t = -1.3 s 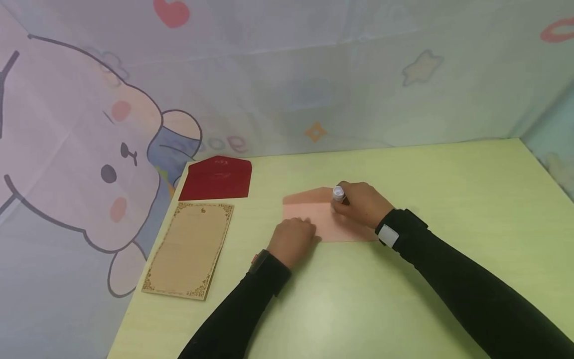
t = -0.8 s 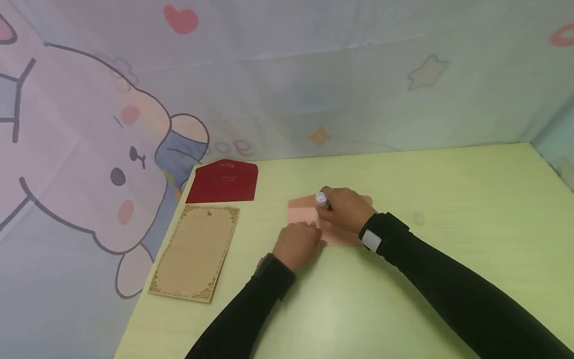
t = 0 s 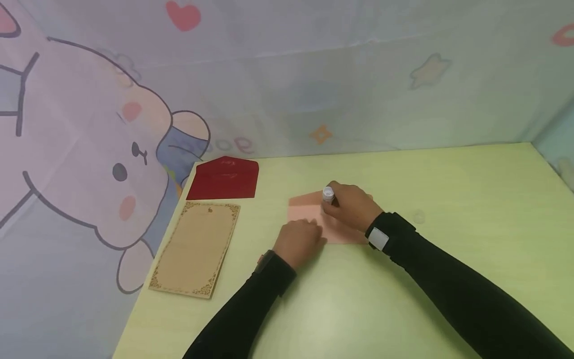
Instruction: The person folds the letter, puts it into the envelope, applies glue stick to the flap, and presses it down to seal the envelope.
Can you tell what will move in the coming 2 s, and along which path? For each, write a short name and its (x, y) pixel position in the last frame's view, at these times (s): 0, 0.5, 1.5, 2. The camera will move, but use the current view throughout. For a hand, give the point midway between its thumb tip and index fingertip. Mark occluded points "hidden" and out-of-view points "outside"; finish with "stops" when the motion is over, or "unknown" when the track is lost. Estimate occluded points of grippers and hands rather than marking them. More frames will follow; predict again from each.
white glue stick: (328, 195) (348, 196) (347, 196) (379, 180)
right hand: (334, 200) (351, 200) (350, 200) (377, 180)

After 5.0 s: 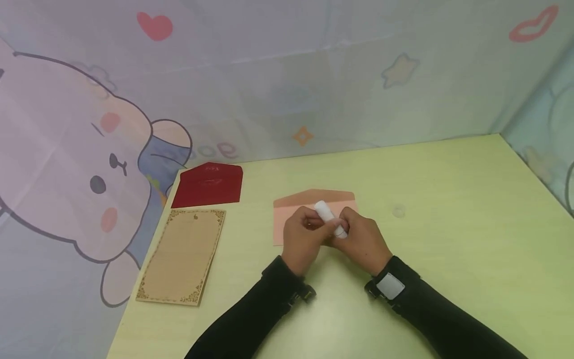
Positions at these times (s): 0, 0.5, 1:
white glue stick: (331, 219) (359, 212) (382, 212)
left hand: (335, 218) (305, 203) (280, 197)
right hand: (338, 231) (363, 220) (385, 224)

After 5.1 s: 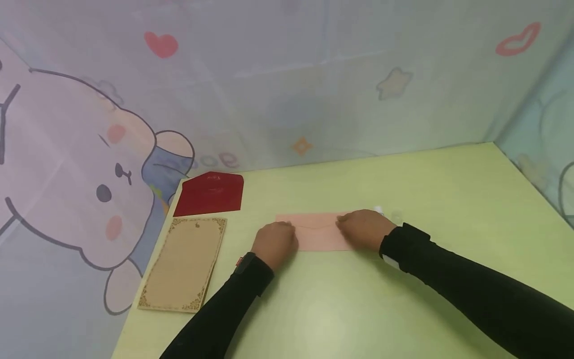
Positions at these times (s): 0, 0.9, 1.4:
pink envelope: (318, 232) (311, 192) (312, 184)
left hand: (297, 232) (312, 208) (312, 199)

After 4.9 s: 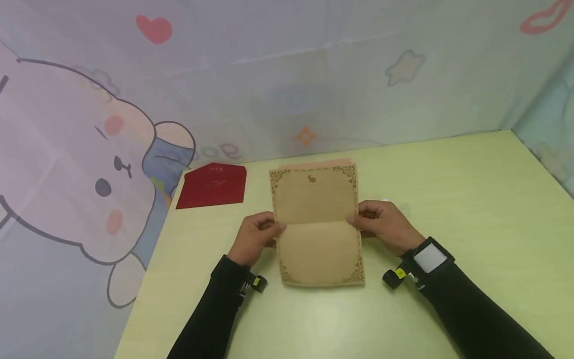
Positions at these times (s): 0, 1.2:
tan letter paper with ornate border: (317, 225) (329, 251)
left hand: (293, 221) (316, 219)
right hand: (353, 216) (327, 220)

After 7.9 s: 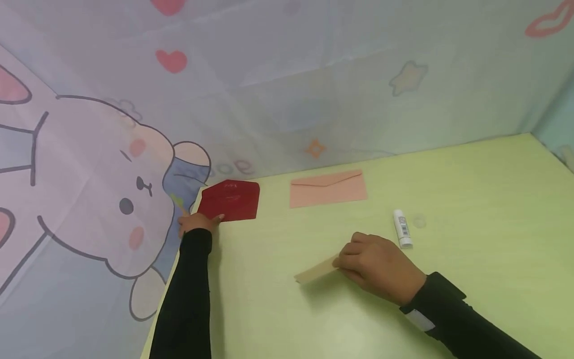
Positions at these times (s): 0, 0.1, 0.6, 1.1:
tan letter paper with ornate border: hidden (324, 268) (320, 276) (311, 264)
red envelope: hidden (231, 202) (236, 208) (247, 191)

